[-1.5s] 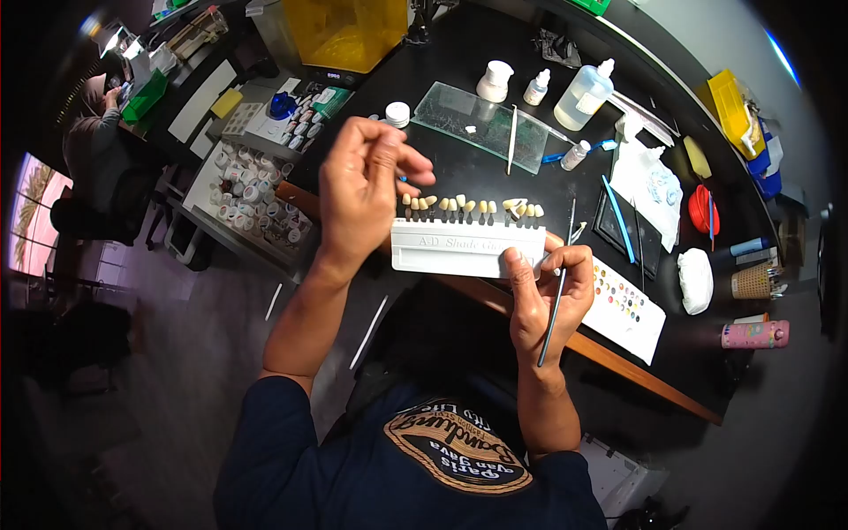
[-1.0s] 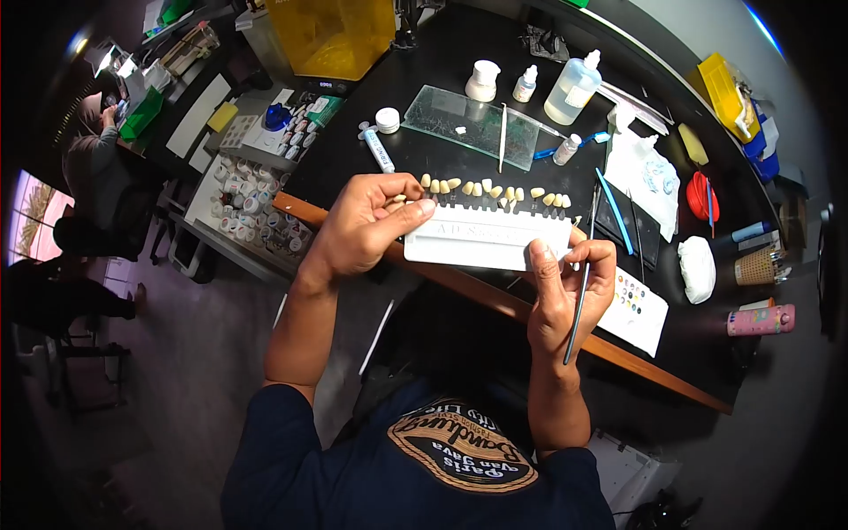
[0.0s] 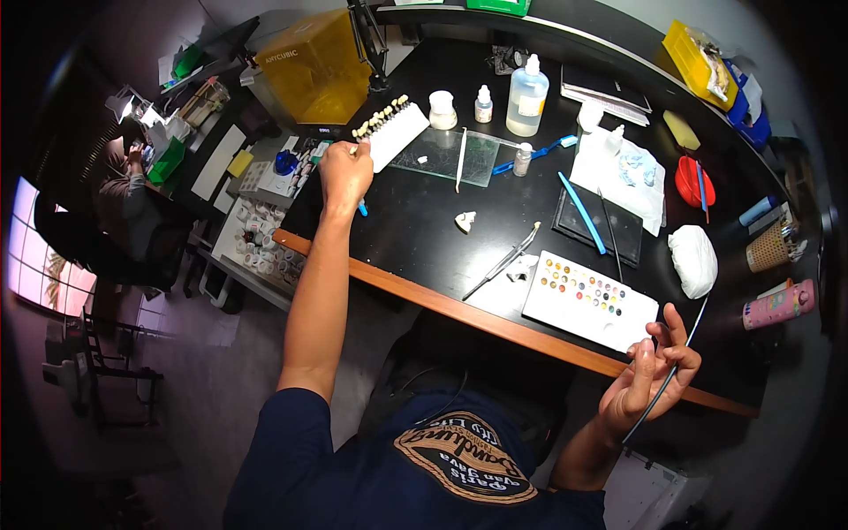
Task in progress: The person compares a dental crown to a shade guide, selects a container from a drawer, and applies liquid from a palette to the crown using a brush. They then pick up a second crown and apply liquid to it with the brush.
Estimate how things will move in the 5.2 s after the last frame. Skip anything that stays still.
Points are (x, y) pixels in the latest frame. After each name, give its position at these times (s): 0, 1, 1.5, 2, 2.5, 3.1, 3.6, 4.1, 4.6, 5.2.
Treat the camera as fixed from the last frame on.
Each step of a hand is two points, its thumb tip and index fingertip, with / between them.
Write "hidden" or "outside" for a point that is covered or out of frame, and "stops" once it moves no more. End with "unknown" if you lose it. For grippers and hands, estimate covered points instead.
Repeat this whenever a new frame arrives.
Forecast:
white A-D shade guide: (390, 131) (398, 146) stops
thin dark brush: (666, 376) (677, 387) (674, 382) (674, 384) (684, 372) (616, 298) (632, 289) (670, 241) (640, 251) (635, 246)
grey drawer of small jars: (258, 242) (267, 249) (265, 247) (259, 222) (251, 212) stops
single tooth shade tab: hidden hidden hidden hidden hidden hidden (576, 224) (623, 192) hidden hidden
left hand: (365, 141)/(358, 155) (239, 255)/(244, 264) (282, 310)/(290, 305) (294, 277)/(302, 272) (260, 266)/(274, 263) (394, 245)/(466, 230) (553, 265)/(563, 182) (486, 109)/(486, 88) outside outside
right hand: (648, 347)/(668, 349) (672, 354)/(678, 361) (675, 349)/(679, 356) (673, 350)/(679, 359) (671, 342)/(681, 346) (567, 292)/(592, 287) (585, 251)/(611, 269) (628, 211)/(648, 224) (618, 223)/(632, 241) (610, 222)/(628, 245)

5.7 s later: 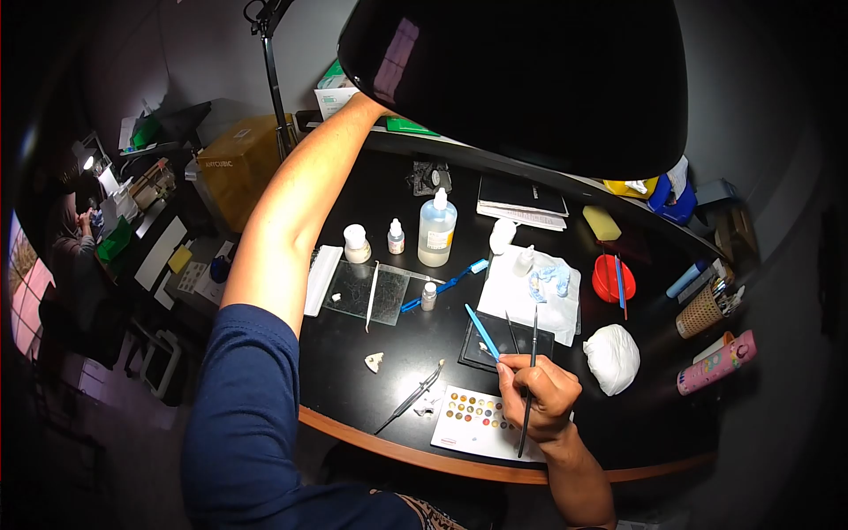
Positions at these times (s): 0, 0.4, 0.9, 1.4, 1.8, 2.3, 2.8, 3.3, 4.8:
white A-D shade guide: (321, 278) (321, 278) (321, 278) (321, 278) (321, 278) (317, 274) (315, 270) (294, 257) (378, 314)
thin dark brush: (529, 384) (528, 383) (530, 382) (533, 382) (532, 388) (523, 387) (518, 402) (513, 403) (534, 392)
single tooth shade tab: hidden hidden hidden hidden (491, 348) (481, 354) (472, 366) (466, 369) (488, 361)
left hand: (420, 96)/(422, 85) (420, 97)/(420, 90) (420, 100)/(419, 97) (413, 117)/(414, 114) (291, 197)/(292, 179) (315, 308)/(284, 297) (309, 304)/(281, 290) (281, 284)/(267, 271) (327, 357)/(320, 332)
right hand: (505, 365)/(520, 384) (505, 365)/(520, 384) (504, 365)/(520, 382) (510, 362)/(522, 378) (506, 363)/(519, 379) (496, 368)/(509, 383) (489, 380)/(504, 396) (484, 384)/(500, 399) (496, 375)/(512, 385)

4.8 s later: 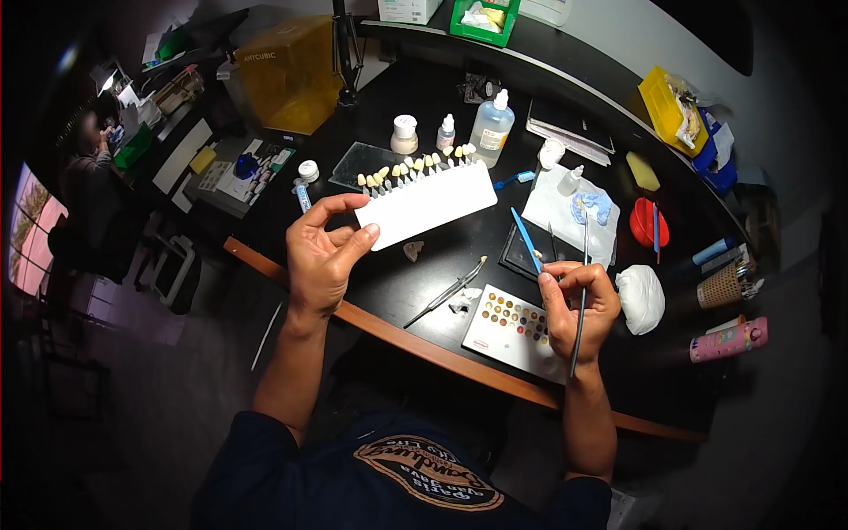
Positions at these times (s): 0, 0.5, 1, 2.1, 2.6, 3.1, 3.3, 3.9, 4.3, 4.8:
white A-D shade guide: (425, 200) (423, 204) (410, 203) (429, 272) (434, 315) (434, 318) (431, 303) (428, 300) (409, 285) (518, 308)
thin dark brush: (582, 299) (590, 296) (592, 296) (422, 209) (407, 241) (421, 268) (445, 254) (430, 254) (463, 275) (574, 345)
single tooth shade tab: (539, 258) (540, 280) (543, 289) (365, 226) (378, 256) (368, 262) (386, 246) hidden hidden hidden
left hand: (372, 230)/(368, 202) (370, 233)/(366, 205) (357, 237)/(349, 207) (361, 281)/(343, 233) (375, 302)/(342, 271) (374, 303)/(338, 286) (365, 297)/(328, 281) (365, 291)/(327, 274) (336, 294)/(303, 286) (220, 217)/(220, 225)
right hand: (545, 275)/(561, 288) (550, 274)/(569, 283) (551, 270)/(577, 279) (390, 213)/(379, 204) (405, 256)/(384, 234) (381, 277)/(360, 248) (387, 266)/(384, 223) (396, 264)/(379, 244) (415, 290)/(433, 275) (525, 331)/(564, 333)

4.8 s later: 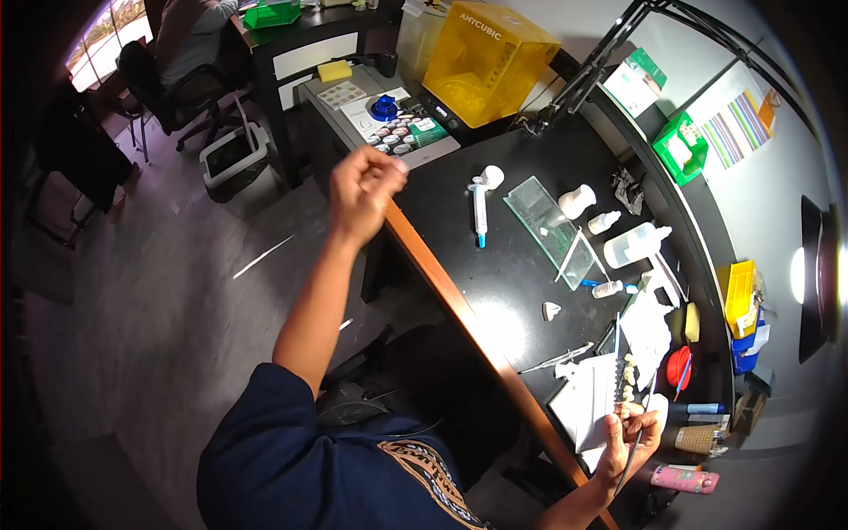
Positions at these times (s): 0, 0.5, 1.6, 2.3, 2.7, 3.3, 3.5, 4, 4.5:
white A-D shade guide: (599, 395) (596, 399) (514, 422) (399, 410) (281, 339) (267, 281) (272, 281) (262, 276) (262, 276)
grey Vitapan shade guide: hidden hidden hidden (237, 264) (237, 264) hidden hidden hidden (276, 267)
thin dark brush: (636, 440) (632, 426) (574, 446) (466, 431) (464, 429) (525, 449) (521, 456) (517, 448) (523, 464)
grey drawer of small jars: (329, 148) (344, 147) (317, 174) (294, 198) stops
left hand: (400, 166)/(393, 172) (392, 188)/(376, 203) (321, 224)/(308, 233) (388, 408)/(402, 388) (311, 343)/(308, 327) (273, 253)/(265, 241) (275, 259)/(268, 249) (279, 246)/(280, 242) (269, 261)/(276, 260)
right hand: (610, 418)/(632, 429) (602, 421)/(614, 418) (539, 423)/(568, 430) (425, 416)/(456, 433) (416, 409)/(457, 421) (493, 441)/(508, 463) (498, 433)/(510, 454) (490, 429)/(502, 450) (502, 436)/(512, 456)

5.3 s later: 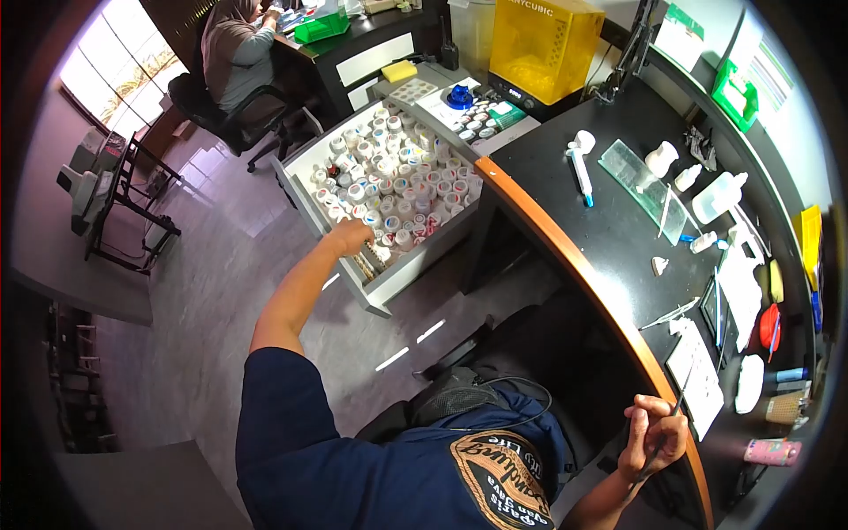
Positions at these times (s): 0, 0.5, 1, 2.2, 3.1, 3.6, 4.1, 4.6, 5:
grey Vitapan shade guide: (370, 254) (386, 202) (554, 394) (595, 424) stops
thin dark brush: (669, 421) (643, 435) (614, 425) (613, 447) (617, 453) stops
left hand: (353, 245)/(368, 244) (357, 193)/(377, 183) (509, 352)/(546, 337) (562, 329)/(580, 365) (555, 332)/(574, 367) (562, 331)/(577, 376) (562, 338)/(574, 377) (568, 348)/(579, 382) (557, 359)/(561, 369)
right hand: (642, 407)/(650, 428) (614, 415)/(626, 434) (544, 437)/(596, 424) (570, 437)/(604, 439) (570, 443)/(607, 442) (574, 443)/(607, 444) (567, 441)/(605, 442) stops

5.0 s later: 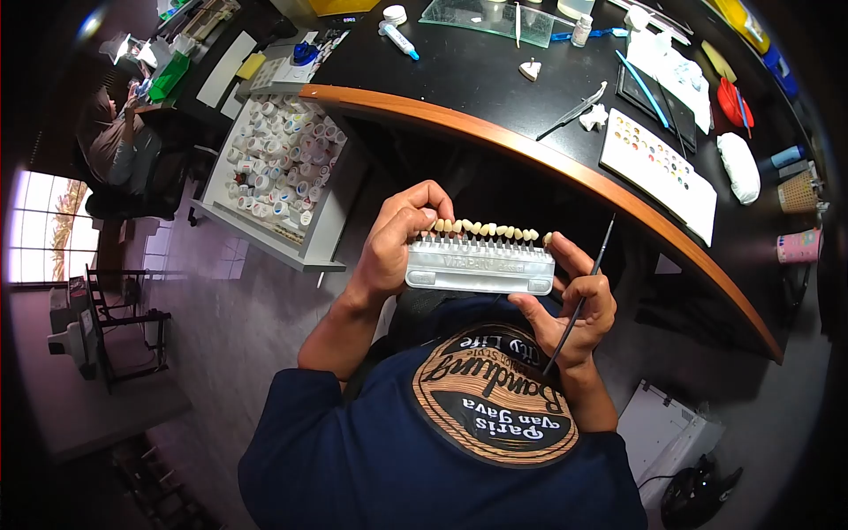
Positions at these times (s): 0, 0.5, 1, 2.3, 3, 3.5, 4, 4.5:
grey Vitapan shade guide: (480, 261) (482, 257) (479, 255) (496, 252) (498, 253) (531, 270) stops
thin dark brush: (583, 294) (582, 293) (577, 293) (588, 294) (587, 295) (612, 313) (620, 313) (616, 306)
left hand: (426, 210)/(449, 219) (426, 206)/(442, 221) (422, 202)/(438, 217) (442, 212)/(450, 210) (444, 212)/(447, 213) (463, 227)/(470, 224) (467, 224)/(477, 227) (475, 224)/(475, 234)
right hand: (512, 296)/(560, 288) (514, 291)/(562, 284) (513, 288)/(560, 284) (524, 287)/(568, 283) (524, 287)/(568, 284) (562, 291)/(595, 315) (578, 285)/(605, 310) (574, 277)/(601, 303)

